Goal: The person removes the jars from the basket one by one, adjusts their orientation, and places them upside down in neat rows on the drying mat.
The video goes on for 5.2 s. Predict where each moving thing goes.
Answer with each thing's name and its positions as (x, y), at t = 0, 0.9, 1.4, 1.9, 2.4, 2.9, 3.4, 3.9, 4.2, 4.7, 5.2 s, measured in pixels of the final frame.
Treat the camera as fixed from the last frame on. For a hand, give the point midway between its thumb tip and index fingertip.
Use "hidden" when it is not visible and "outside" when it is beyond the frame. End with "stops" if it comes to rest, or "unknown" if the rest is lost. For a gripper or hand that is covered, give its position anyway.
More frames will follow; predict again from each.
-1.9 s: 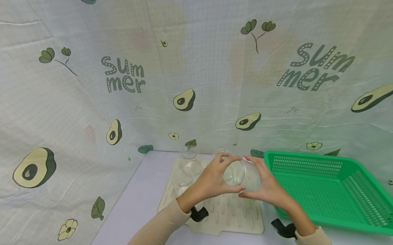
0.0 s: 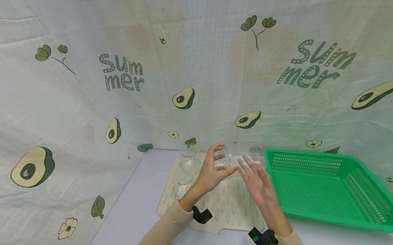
clear plastic jar: (242, 159) (242, 162) (246, 159) (250, 161) (248, 163) (244, 165) (242, 170) (240, 174) (238, 176) (231, 180) (226, 184)
left hand: (232, 156) (232, 157) (229, 157) (212, 157) (194, 158) (181, 165) (175, 178) (176, 190) (177, 194) (178, 200) (179, 204)
right hand: (258, 161) (257, 160) (260, 158) (263, 158) (263, 158) (258, 160) (257, 163) (252, 168) (246, 172) (236, 177) (231, 180)

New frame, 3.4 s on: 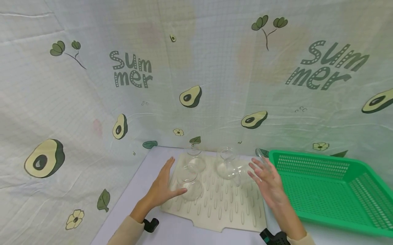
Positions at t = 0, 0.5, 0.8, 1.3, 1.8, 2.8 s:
clear plastic jar: (248, 169) (246, 174) (243, 176) (236, 180) (231, 184) (227, 186)
left hand: (180, 176) (181, 187) (181, 192) (182, 198) (183, 201) (183, 202)
right hand: (263, 163) (258, 168) (252, 172) (242, 177) (236, 180) (230, 183)

